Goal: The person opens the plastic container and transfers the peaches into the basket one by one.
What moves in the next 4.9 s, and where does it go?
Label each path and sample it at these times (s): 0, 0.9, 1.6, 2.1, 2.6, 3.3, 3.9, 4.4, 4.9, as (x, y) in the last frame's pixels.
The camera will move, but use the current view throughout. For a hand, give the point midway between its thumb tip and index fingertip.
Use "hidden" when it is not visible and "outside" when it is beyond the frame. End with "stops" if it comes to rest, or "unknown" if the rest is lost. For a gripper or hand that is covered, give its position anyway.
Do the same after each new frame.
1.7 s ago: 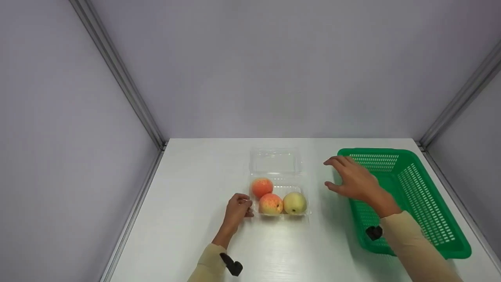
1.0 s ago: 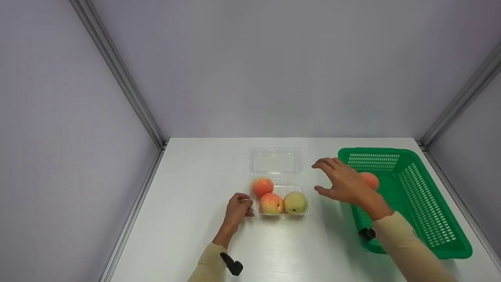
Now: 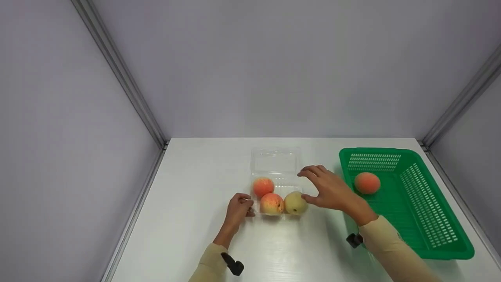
right hand: (300, 184) (295, 191) (293, 197) (290, 200) stops

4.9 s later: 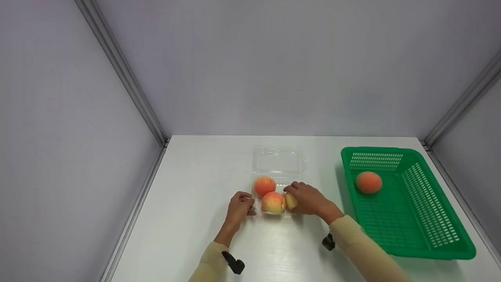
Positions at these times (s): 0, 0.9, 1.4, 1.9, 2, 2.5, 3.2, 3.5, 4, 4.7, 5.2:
pale yellow peach: (293, 201) (293, 201) (293, 201) (293, 201) (293, 201) (294, 200) (293, 198) (293, 196) (294, 194) (295, 192) (296, 189)

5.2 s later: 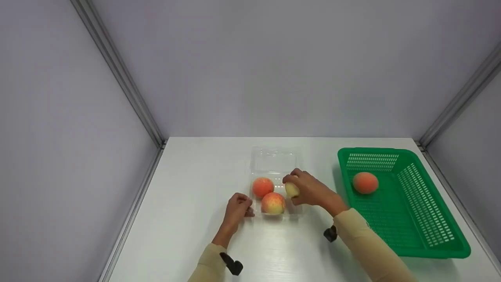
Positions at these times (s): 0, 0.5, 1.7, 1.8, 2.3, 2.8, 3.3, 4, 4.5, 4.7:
pale yellow peach: (294, 190) (296, 187) (304, 180) (306, 179) (310, 176) (314, 174) (318, 173) (323, 172) (327, 170) (328, 168)
right hand: (288, 191) (289, 189) (298, 181) (299, 180) (304, 178) (308, 175) (311, 174) (316, 173) (320, 171) (322, 170)

